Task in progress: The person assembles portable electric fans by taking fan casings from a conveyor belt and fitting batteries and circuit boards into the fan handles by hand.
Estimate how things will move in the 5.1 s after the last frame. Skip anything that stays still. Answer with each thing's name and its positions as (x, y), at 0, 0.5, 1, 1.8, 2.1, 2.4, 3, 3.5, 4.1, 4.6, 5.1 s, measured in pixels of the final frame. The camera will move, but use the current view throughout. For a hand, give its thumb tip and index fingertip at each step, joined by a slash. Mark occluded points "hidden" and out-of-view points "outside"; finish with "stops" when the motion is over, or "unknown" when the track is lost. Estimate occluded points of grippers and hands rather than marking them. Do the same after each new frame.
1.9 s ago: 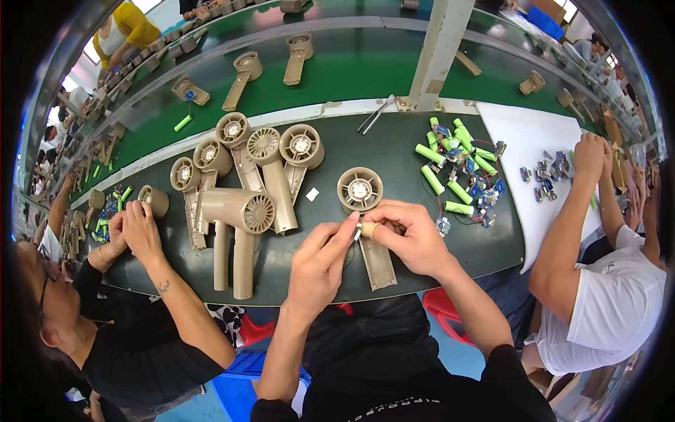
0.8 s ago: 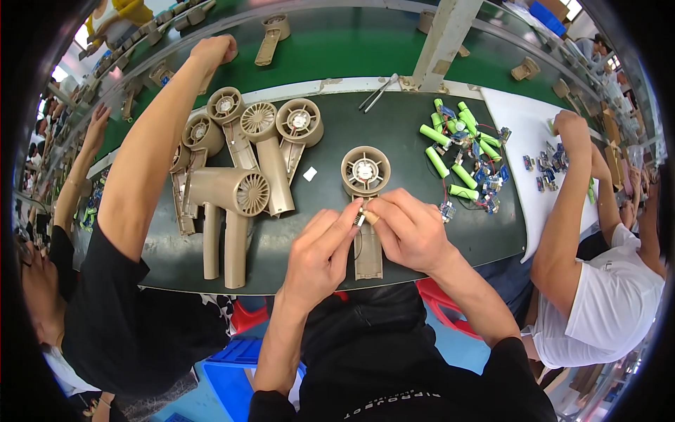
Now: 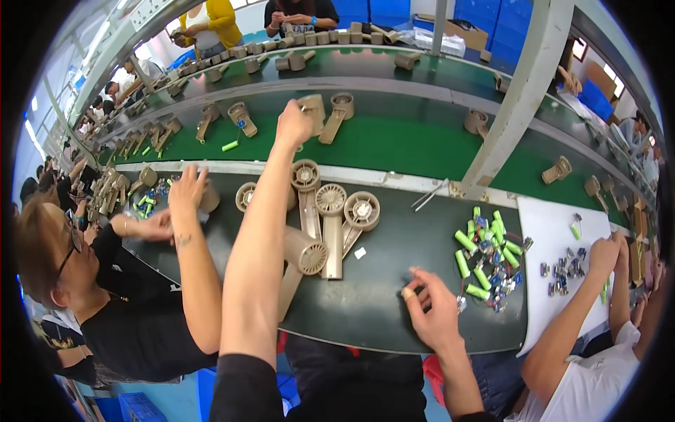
beige fan casing: (311, 112) (309, 110) (282, 128) stops
beige fan casing: (337, 116) (337, 116) (360, 112) (411, 277) (412, 287) stops
green battery with wired circuit board: hidden hidden hidden (528, 304) (501, 335) (462, 308) (457, 308) (428, 300) (399, 291) stops
left hand: (309, 111)/(300, 104) (318, 119)/(303, 104) (357, 134)/(348, 136) (409, 324)/(394, 328) (436, 309)/(438, 293) (449, 290)/(449, 274) (430, 305)/(437, 288) (378, 295)/(390, 288) (392, 293)/(394, 286) (387, 298)/(395, 281) (386, 295)/(397, 282)
right hand: (407, 294)/(412, 271) (400, 302)/(404, 282) (449, 271)/(452, 259) (523, 275)/(528, 251) (502, 290)/(507, 255) (470, 298)/(477, 287) (459, 290)/(460, 279) (482, 285)/(486, 272) (405, 294)/(404, 285) stops

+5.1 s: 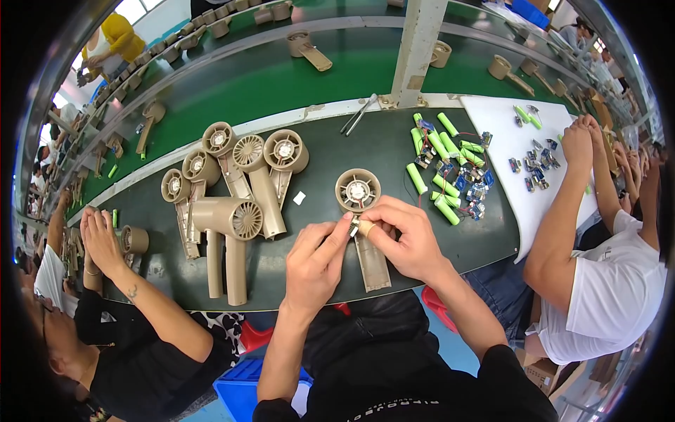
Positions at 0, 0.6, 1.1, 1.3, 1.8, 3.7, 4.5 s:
beige fan casing: (363, 218) (358, 219) (354, 219) (312, 150) (208, 101) (147, 128) (147, 128)
green battery with wired circuit board: (353, 228) (346, 228) (347, 238) (295, 158) (203, 101) (138, 154) (138, 154)
green battery with wired circuit board: hidden hidden hidden hidden hidden (454, 159) (293, 272)
left hand: (344, 236)/(349, 216) (345, 237)/(347, 216) (358, 244)/(349, 219) (311, 177)/(296, 152) (203, 105)/(196, 95) (350, 236)/(338, 221) (370, 245)/(355, 245)
right hand: (364, 230)/(362, 223) (365, 226)/(363, 219) (378, 219)/(375, 201) (388, 218)/(386, 196) (367, 240)/(365, 219) (456, 160)/(464, 128) (380, 229)/(374, 215)

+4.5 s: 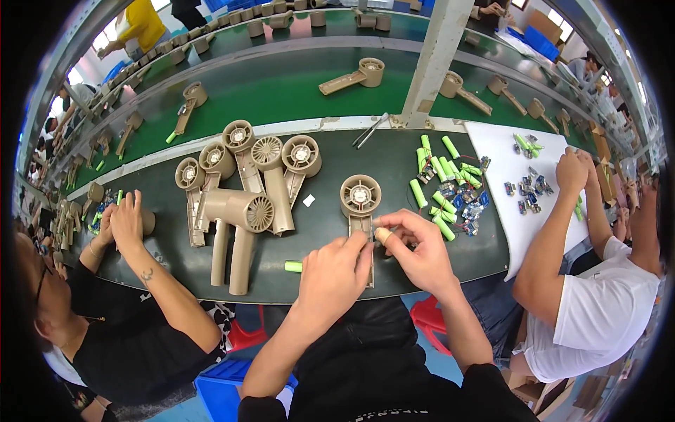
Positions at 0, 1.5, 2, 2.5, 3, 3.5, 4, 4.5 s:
beige fan casing: (361, 219) (361, 219) (358, 223) (269, 90) (236, 90) (218, 90) stops
beige fan casing: (355, 76) (355, 76) (355, 76) (355, 76) (355, 76) (297, 66) (349, 134) (353, 217)
green battery with wired circuit board: (297, 266) (347, 235) (349, 238) (246, 81) (220, 87) (198, 112) stops
left hand: (371, 249)/(357, 248) (342, 248)/(343, 222) (345, 248)/(348, 224) (264, 115)/(250, 95) (228, 104)/(217, 91) (277, 102)/(269, 88) (339, 182)/(311, 150) (365, 250)/(343, 215)
right hand: (381, 235)/(377, 222) (358, 234)/(358, 227) (361, 235)/(359, 227) (378, 231)/(377, 210) (364, 246)/(362, 227) (372, 230)/(373, 213) (439, 172)/(442, 170) (451, 189)/(445, 197)

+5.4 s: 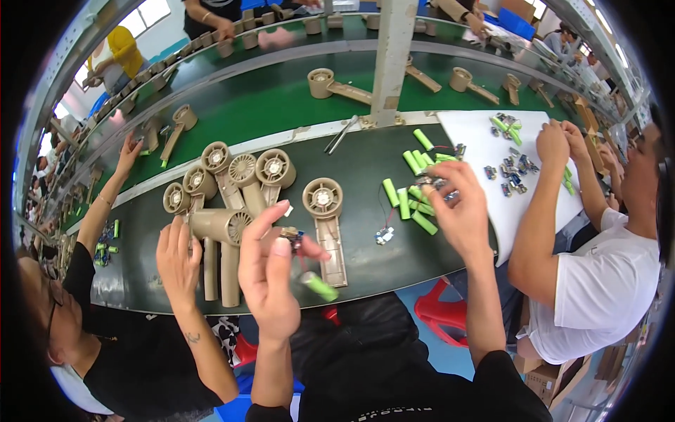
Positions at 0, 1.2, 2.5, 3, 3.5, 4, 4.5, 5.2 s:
beige fan casing: (326, 224) (326, 224) (326, 224) (318, 225) (311, 207) (208, 108) (184, 124) (184, 124)
beige fan casing: (335, 87) (335, 87) (335, 87) (335, 87) (335, 87) (335, 87) (246, 97) (333, 229)
green battery with wired circuit board: (303, 258) (303, 237) (312, 235) (316, 237) (298, 219) (194, 108) (171, 151) (171, 151)
left hand: (283, 242)/(294, 209) (312, 251)/(304, 221) (317, 249)/(313, 221) (319, 250)/(315, 223) (310, 236)/(299, 206) (201, 121)/(194, 114) (243, 103)/(226, 95) (338, 221)/(322, 179)
right hand: (427, 190)/(426, 174) (326, 238)/(326, 232) (329, 233)/(327, 227) (331, 233)/(328, 228) (350, 222)/(343, 200) (343, 235)/(336, 215) (361, 221)/(358, 206) (394, 236)/(395, 219)

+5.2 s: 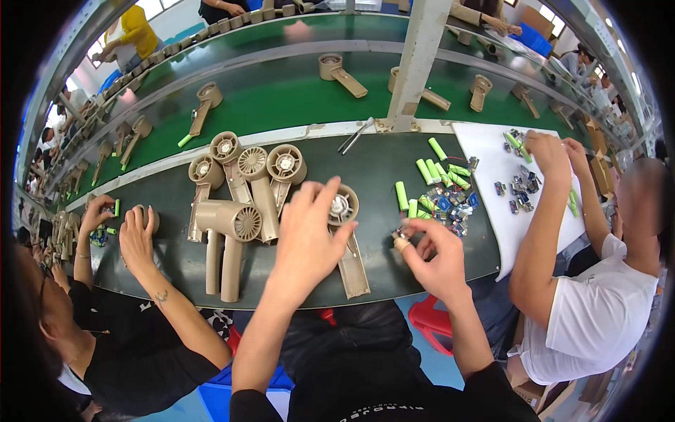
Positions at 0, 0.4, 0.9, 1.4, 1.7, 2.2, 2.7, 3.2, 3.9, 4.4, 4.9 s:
beige fan casing: (346, 232) (347, 233) (347, 233) (347, 233) (347, 233) (347, 233) (347, 233) (344, 231) (219, 88) (213, 95) (203, 109)
beige fan casing: (341, 75) (341, 75) (341, 75) (341, 75) (341, 75) (341, 75) (341, 75) (341, 75) (341, 75) (341, 75) (273, 65)
green battery with wired circuit board: (405, 233) (401, 239) (332, 265) (314, 257) (335, 244) (335, 245) (335, 245) (339, 243) (184, 73) (169, 146) (169, 146)
left hand: (349, 223)/(337, 179) (392, 266)/(397, 225) (346, 259)/(340, 259) (326, 256)/(330, 247) (327, 254)/(329, 236) (329, 253)/(332, 228) (332, 253)/(333, 229) (336, 253)/(336, 228) (216, 98)/(206, 86) (253, 81)/(237, 68) (264, 62)/(245, 46)
right hand: (403, 243)/(406, 226) (405, 238)/(397, 221) (374, 250)/(368, 238) (348, 248)/(340, 238) (345, 249)/(346, 242) (345, 245)/(347, 242) (346, 240)/(348, 234) (349, 237)/(347, 231) (354, 249)/(357, 217) (349, 256)/(351, 229) (407, 212)/(411, 197)

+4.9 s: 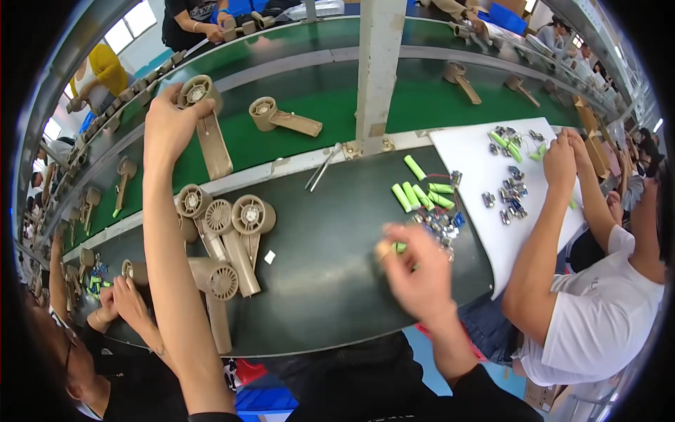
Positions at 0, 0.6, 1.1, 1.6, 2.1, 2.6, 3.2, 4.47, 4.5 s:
beige fan casing: (207, 122) (316, 288) (315, 287) (315, 287) (315, 287) (315, 287) (315, 287) (317, 282) (313, 274)
green battery with wired circuit board: hidden (430, 224) (387, 288) (291, 326) (292, 323) (285, 307) (304, 300) (301, 293) (298, 288)
left hand: (209, 107)/(190, 90) (320, 281)/(295, 241) (368, 305)/(380, 268) (300, 316)/(300, 312) (311, 308)/(312, 301) (295, 309)/(286, 290) (303, 308)/(297, 289) (303, 305)/(295, 280) (298, 298)/(290, 272)
right hand: (382, 249)/(385, 233) (436, 226)/(439, 206) (397, 278)/(383, 224) (341, 289)/(338, 278) (325, 299)/(317, 288) (312, 302)/(310, 297) (314, 299)/(313, 293) (337, 284)/(331, 260) (344, 281)/(339, 256)

